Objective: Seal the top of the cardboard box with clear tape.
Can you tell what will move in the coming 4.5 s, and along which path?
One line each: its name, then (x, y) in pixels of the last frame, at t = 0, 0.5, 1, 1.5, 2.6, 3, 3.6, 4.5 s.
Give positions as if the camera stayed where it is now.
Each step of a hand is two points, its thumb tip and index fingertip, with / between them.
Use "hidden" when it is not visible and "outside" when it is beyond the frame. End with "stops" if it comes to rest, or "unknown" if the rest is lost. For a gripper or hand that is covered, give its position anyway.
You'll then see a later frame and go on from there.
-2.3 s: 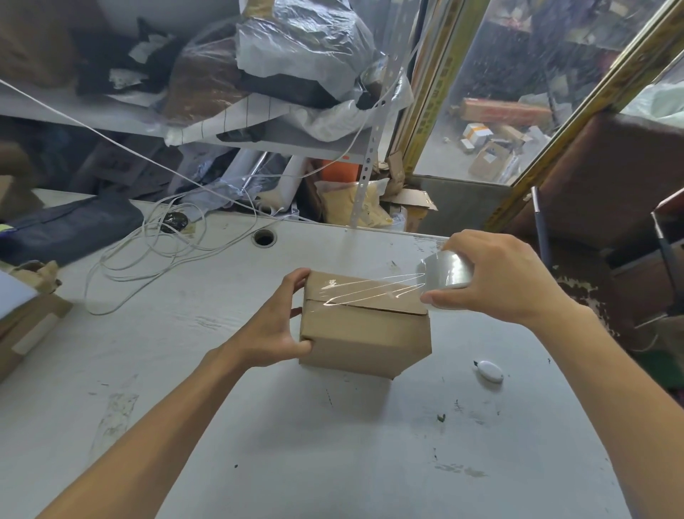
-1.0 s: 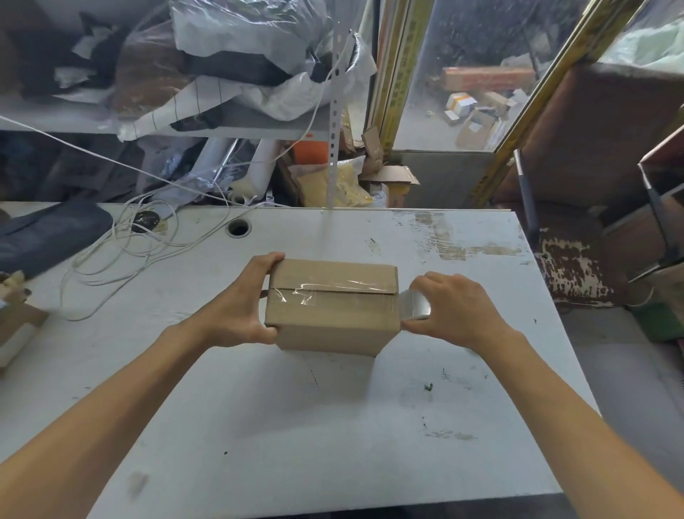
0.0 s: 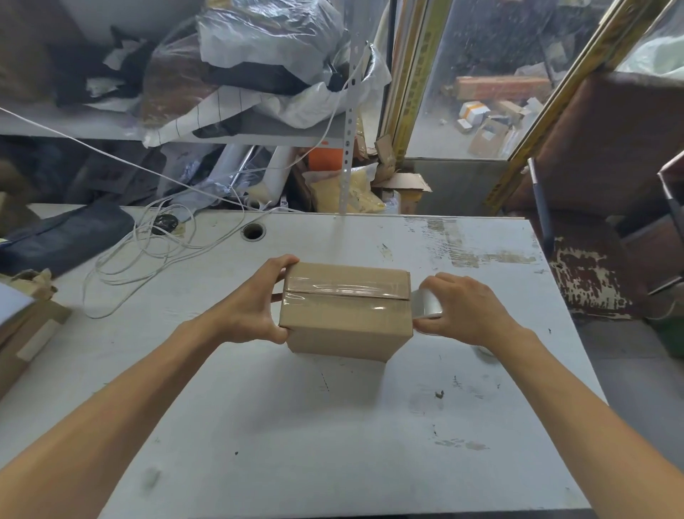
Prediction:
brown cardboard box: (346, 309) (347, 311) (348, 312) (349, 312) (344, 310) (329, 309) (343, 309) (332, 305)
roll of clear tape: (431, 305) (429, 311) (426, 309) (426, 310) (416, 310) (403, 310) (419, 317) (407, 317)
left hand: (292, 335)/(300, 264) (301, 328)/(300, 260) (304, 274)/(299, 253) (339, 290)/(319, 245) (346, 344)/(338, 263) (317, 343)/(316, 265) (367, 353)/(379, 264) (349, 338)/(371, 268)
right hand: (411, 321)/(424, 294) (401, 311)/(414, 294) (399, 310)/(411, 290) (397, 313)/(409, 292) (398, 315)/(410, 292) (389, 318)/(401, 293) (412, 331)/(413, 299) (402, 327)/(404, 291)

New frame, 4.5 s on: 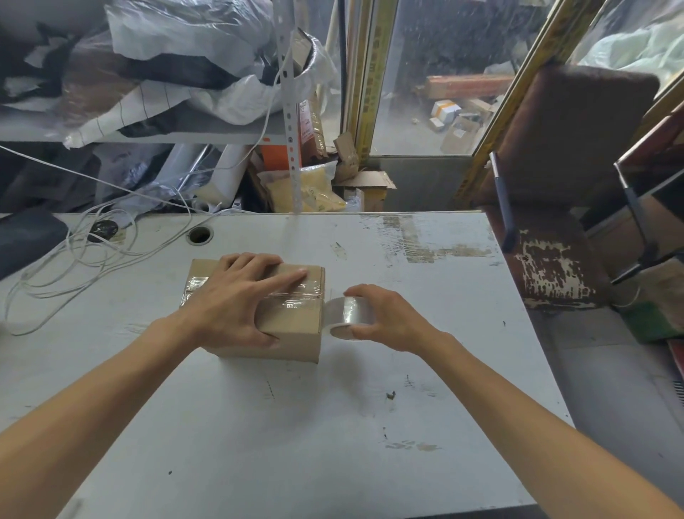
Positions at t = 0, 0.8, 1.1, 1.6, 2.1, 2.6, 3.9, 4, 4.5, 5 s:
small white oval cutter: hidden (437, 343) (412, 308) (382, 296) (381, 296) (372, 295) (363, 300) (364, 300) (366, 294) (361, 299)
right hand: (338, 328)/(345, 290) (440, 346)/(440, 340) (412, 310)/(406, 304) (378, 301)/(383, 298) (375, 296)/(378, 288) (366, 294)/(372, 289) (354, 299)/(351, 299) (357, 297)/(353, 297) (360, 289)/(361, 287) (355, 293)/(357, 293)

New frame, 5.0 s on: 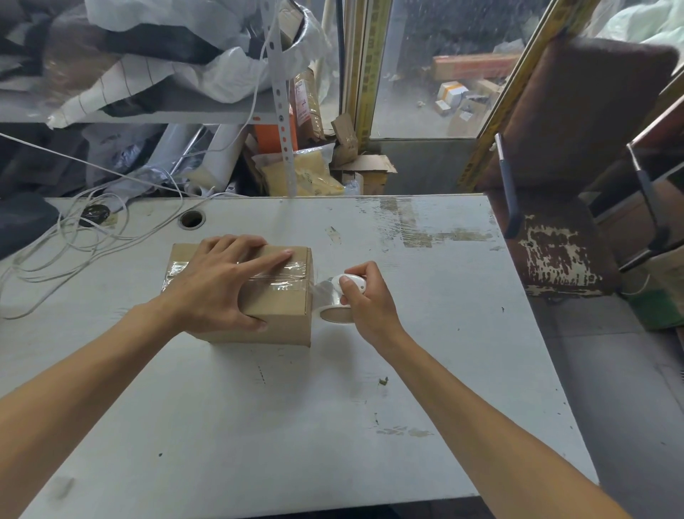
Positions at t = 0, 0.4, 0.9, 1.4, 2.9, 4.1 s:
brown cardboard box: (243, 293) (242, 294) (242, 293) (241, 294) (149, 330) (131, 347)
small white oval cutter: (349, 282) (350, 285) (351, 297) (342, 290) (287, 342) (284, 390)
left hand: (268, 324)/(287, 248) (267, 324)/(286, 247) (266, 324)/(287, 248) (266, 324)/(286, 247) (163, 367)/(196, 281) (158, 378)/(185, 294)
right hand: (345, 277)/(346, 277) (345, 280)/(346, 280) (341, 296)/(339, 292) (332, 287)/(337, 285) (282, 342)/(292, 344) (141, 373)/(205, 302)

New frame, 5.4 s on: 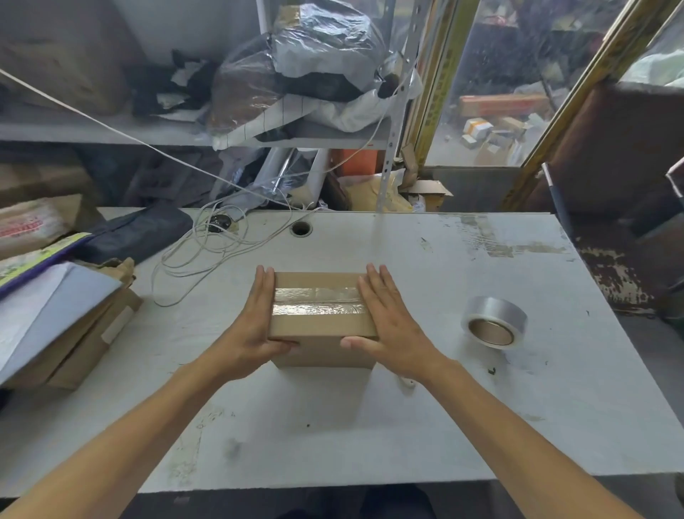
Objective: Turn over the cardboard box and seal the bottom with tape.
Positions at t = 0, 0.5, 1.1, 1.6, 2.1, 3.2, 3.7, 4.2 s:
brown cardboard box: (322, 317) (338, 310) (389, 289) stops
roll of clear tape: (495, 322) (495, 322) (495, 322) (508, 325) (593, 335) (462, 245) (475, 230) (487, 229)
left hand: (294, 345)/(267, 267) (306, 331)/(278, 269) (372, 313)/(337, 244) (470, 354)/(453, 287) (533, 346)/(497, 282) (456, 265)/(449, 221) (441, 239)/(434, 201) (452, 226)/(450, 197)
right hand: (339, 335)/(361, 270) (357, 326)/(394, 269) (434, 304)/(470, 249) (501, 335)/(513, 311) (578, 351)/(568, 309) (440, 265)/(450, 229) (460, 255)/(470, 242) (470, 245)/(465, 229)

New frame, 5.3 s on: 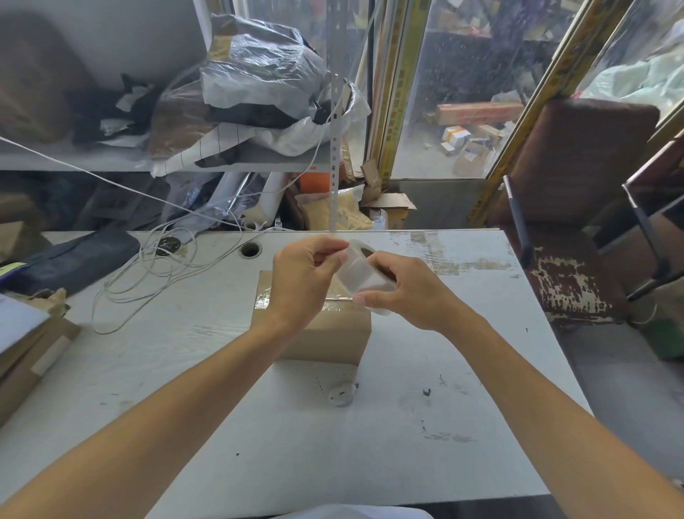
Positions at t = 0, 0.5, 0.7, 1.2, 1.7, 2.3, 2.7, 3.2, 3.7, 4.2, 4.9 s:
roll of clear tape: (367, 276) (368, 276) (371, 274) (369, 274) (379, 273) (404, 290) (371, 263) (366, 264) (358, 271) (355, 270) (350, 267)
left hand: (343, 252)/(348, 243) (340, 250)/(346, 251) (343, 260)/(348, 247) (337, 259)/(345, 245) (352, 262)/(353, 260) (290, 220)/(291, 220) (348, 263)/(349, 231) (346, 257)/(346, 227) (334, 249)/(338, 245) (333, 250)/(336, 243) (328, 251)/(327, 239)
right hand: (350, 297)/(356, 272) (351, 298)/(358, 273) (355, 292)/(361, 268) (351, 294)/(360, 272) (351, 277)/(368, 270) (373, 281)/(396, 281) (353, 262)/(367, 249) (347, 270)/(362, 256) (343, 287)/(356, 268) (339, 285)/(352, 268) (333, 286)/(345, 265)

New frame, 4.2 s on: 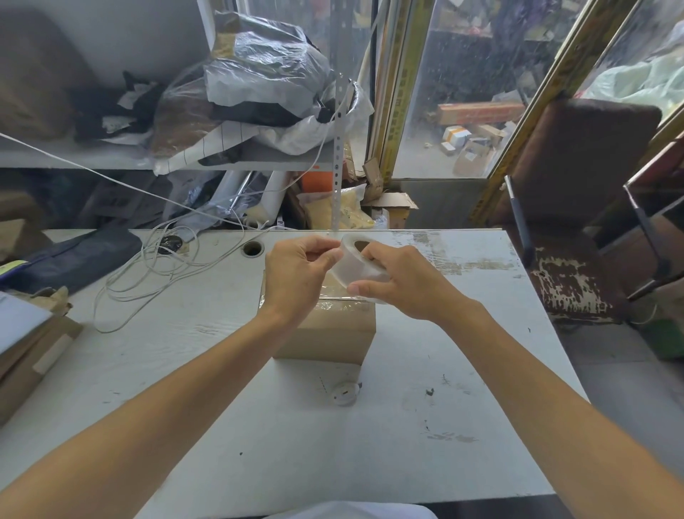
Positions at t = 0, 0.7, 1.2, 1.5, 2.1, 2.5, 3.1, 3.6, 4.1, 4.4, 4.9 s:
left hand: (339, 249)/(342, 242) (334, 250)/(333, 238) (330, 246)/(331, 239) (327, 244)/(328, 239) (323, 250)/(327, 253) (335, 249)/(335, 244) (320, 239)/(327, 252) (320, 234)/(326, 245) (341, 239)/(339, 229) (331, 237)/(336, 236) (326, 234)/(332, 239)
right hand: (345, 284)/(358, 267) (340, 286)/(351, 265) (336, 287)/(353, 269) (333, 286)/(351, 268) (335, 287)/(352, 274) (341, 286)/(352, 266) (335, 290)/(352, 273) (337, 282)/(344, 260) (344, 274)/(352, 253) stops

